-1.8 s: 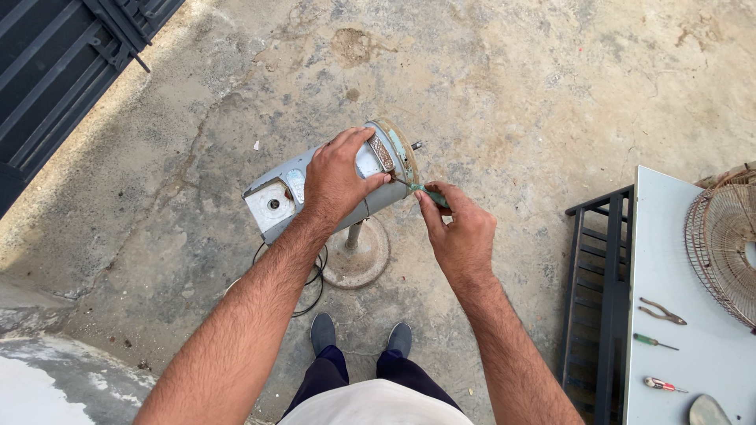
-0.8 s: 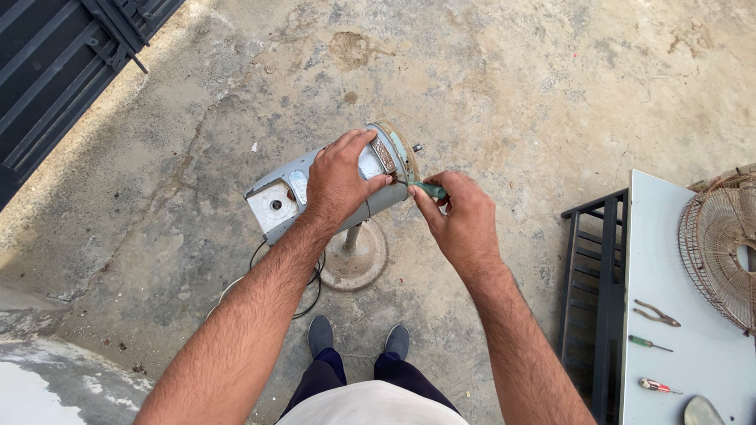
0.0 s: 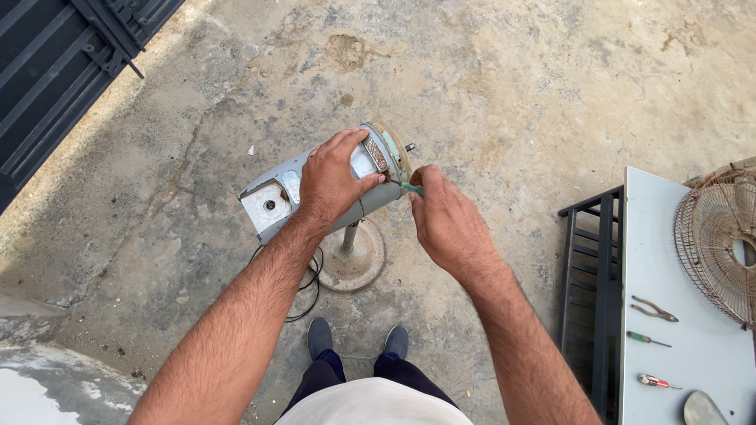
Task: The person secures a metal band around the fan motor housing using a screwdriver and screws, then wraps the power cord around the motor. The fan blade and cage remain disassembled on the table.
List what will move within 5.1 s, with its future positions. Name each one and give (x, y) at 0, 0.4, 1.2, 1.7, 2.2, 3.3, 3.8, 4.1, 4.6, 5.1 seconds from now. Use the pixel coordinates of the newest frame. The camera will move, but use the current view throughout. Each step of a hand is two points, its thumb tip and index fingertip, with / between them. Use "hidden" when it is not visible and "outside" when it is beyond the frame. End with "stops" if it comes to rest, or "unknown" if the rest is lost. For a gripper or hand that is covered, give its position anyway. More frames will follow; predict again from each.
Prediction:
right hand: (413, 197)/(421, 184) (411, 195)/(418, 184) (411, 181)/(419, 171) (409, 181)/(428, 177) (421, 191)/(424, 174) (414, 182)/(426, 166) (409, 192)/(433, 199) (415, 188)/(420, 177) (417, 192)/(414, 181) (415, 194)/(415, 180)

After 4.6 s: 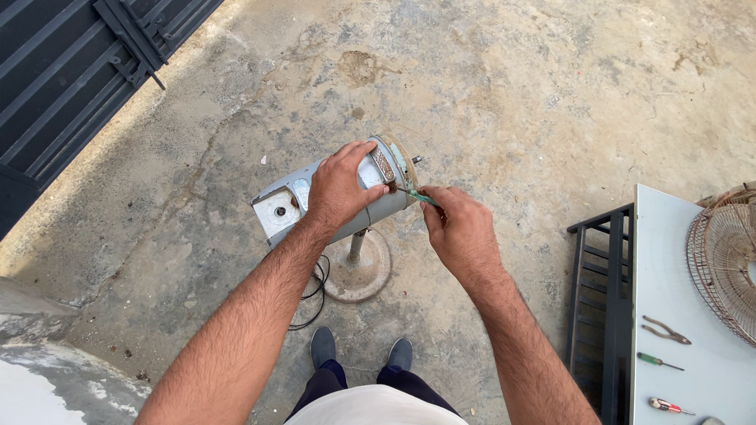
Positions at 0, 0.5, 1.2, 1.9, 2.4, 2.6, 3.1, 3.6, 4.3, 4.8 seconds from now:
left hand: (385, 194)/(372, 144) (385, 193)/(372, 144) (385, 192)/(371, 144) (386, 193)/(372, 143) (385, 194)/(371, 144) (386, 193)/(371, 144) (385, 193)/(371, 143) (383, 197)/(365, 129) (385, 195)/(369, 141) (383, 192)/(368, 142)
right hand: (424, 205)/(422, 194) (423, 207)/(422, 193) (407, 200)/(428, 204) (412, 193)/(429, 191) (413, 197)/(428, 196) (411, 195)/(430, 196) (407, 203)/(426, 213) (416, 204)/(430, 201) (417, 202)/(427, 199) (411, 205)/(419, 198)

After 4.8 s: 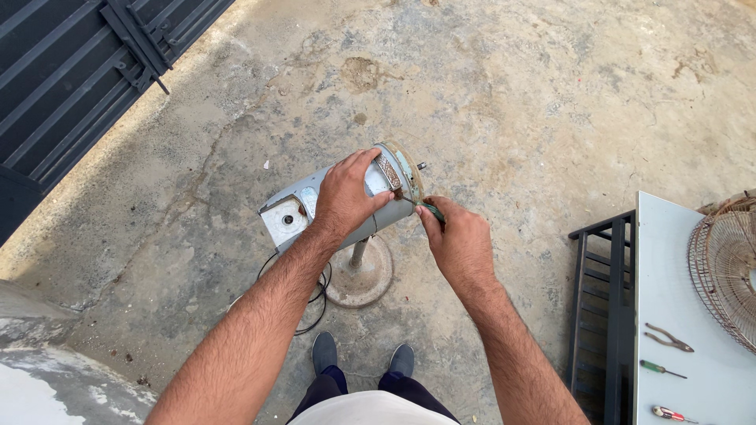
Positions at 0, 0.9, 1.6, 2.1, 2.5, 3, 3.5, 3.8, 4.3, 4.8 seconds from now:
green-handled flat screwdriver: (428, 208) (561, 219) outside outside outside outside outside outside outside outside
small dark screw: hidden hidden outside outside outside outside outside outside outside (733, 265)
left hand: (390, 199)/(375, 150) (482, 214)/(486, 154) (729, 391)/outside outside outside outside outside outside outside (738, 258)/(734, 264)
right hand: (418, 211)/(425, 204) (551, 236)/(568, 230) outside outside outside outside outside outside outside (734, 273)/(734, 259)

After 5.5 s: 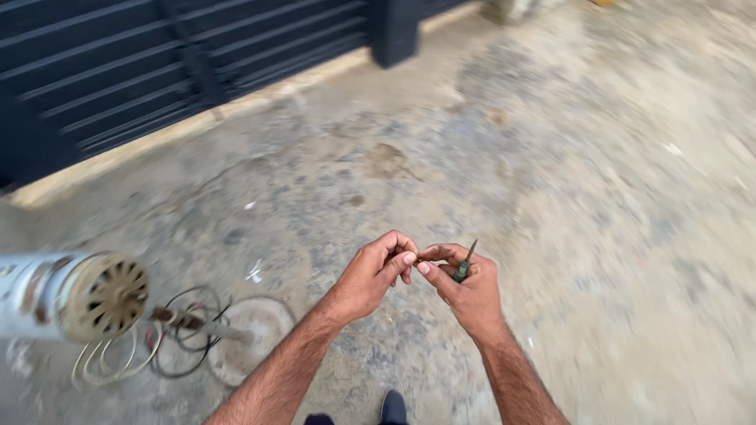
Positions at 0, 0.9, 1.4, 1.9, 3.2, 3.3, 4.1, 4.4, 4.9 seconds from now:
green-handled flat screwdriver: (464, 266) (181, 83) (64, 85) (25, 142) (35, 161) (40, 162) (35, 157) (28, 163) (20, 152)
small dark screw: (417, 261) (152, 100) (52, 101) (23, 158) (26, 173) (28, 173) (22, 165) stops
left hand: (411, 254)/(412, 261) (146, 99)/(151, 104) outside (29, 182)/(6, 206) (16, 177)/(4, 199) stops
right hand: (422, 264)/(424, 256) (167, 111)/(166, 109) (66, 108)/(62, 113) (34, 163)/(35, 172) (44, 179)/(36, 185) (46, 179)/(42, 184) (41, 174)/(34, 179) (49, 171)/(29, 182) (30, 147)/(12, 156)

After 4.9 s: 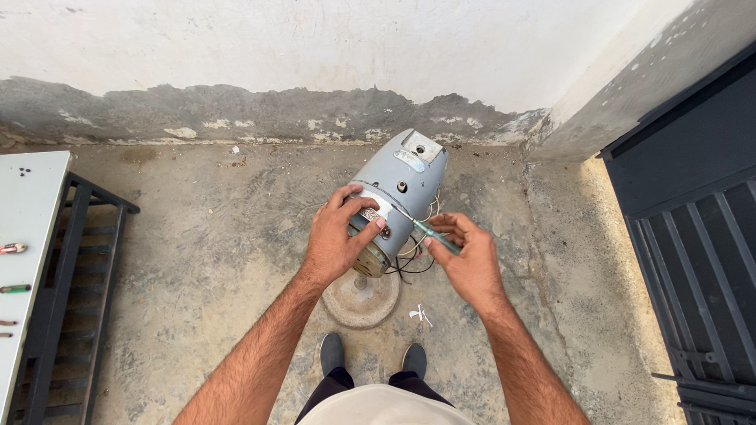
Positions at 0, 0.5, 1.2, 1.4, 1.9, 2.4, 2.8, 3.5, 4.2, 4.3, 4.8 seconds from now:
green-handled flat screwdriver: (429, 231) (430, 230) (423, 229) (420, 228) (414, 221) (410, 222) (419, 230) (417, 227) (413, 226) (417, 228) (411, 227)
right hand: (428, 241)/(431, 224) (433, 234)/(439, 220) (426, 235)/(432, 220) (417, 236)/(425, 222) (421, 222)/(427, 207) (409, 225)/(414, 198) (412, 234)/(432, 233) (417, 234)/(429, 224) (414, 232)/(434, 228) (413, 241)/(432, 223) (410, 232)/(433, 242)

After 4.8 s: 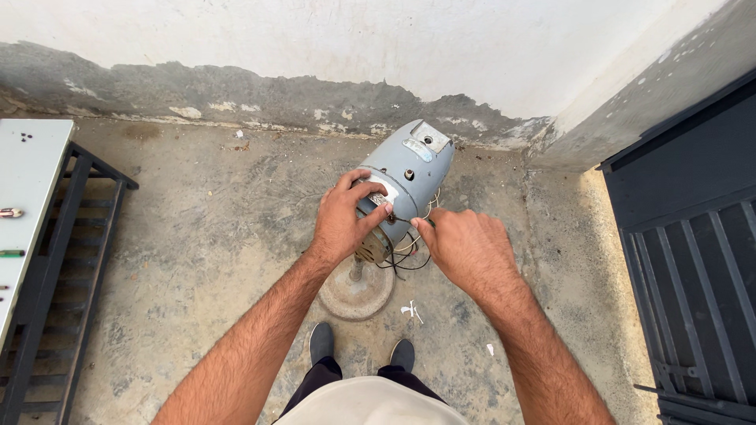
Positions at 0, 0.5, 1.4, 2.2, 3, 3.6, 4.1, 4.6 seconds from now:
green-handled flat screwdriver: (419, 222) (421, 222) (419, 227) (413, 222) (443, 173) (352, 150) (344, 150) (339, 149)
left hand: (390, 211)/(381, 194) (382, 202)/(383, 191) (384, 207)/(366, 173) (385, 231)/(362, 174) (388, 235)/(325, 179) (390, 244)/(331, 181) (384, 243)/(327, 177) (383, 244)/(327, 177)
right hand: (418, 227)/(440, 239) (417, 229)/(436, 230) (422, 240)/(430, 219) (415, 212)/(432, 223) (430, 181)/(430, 171) (350, 148)/(350, 114) (344, 149)/(336, 114) (338, 149)/(329, 114)

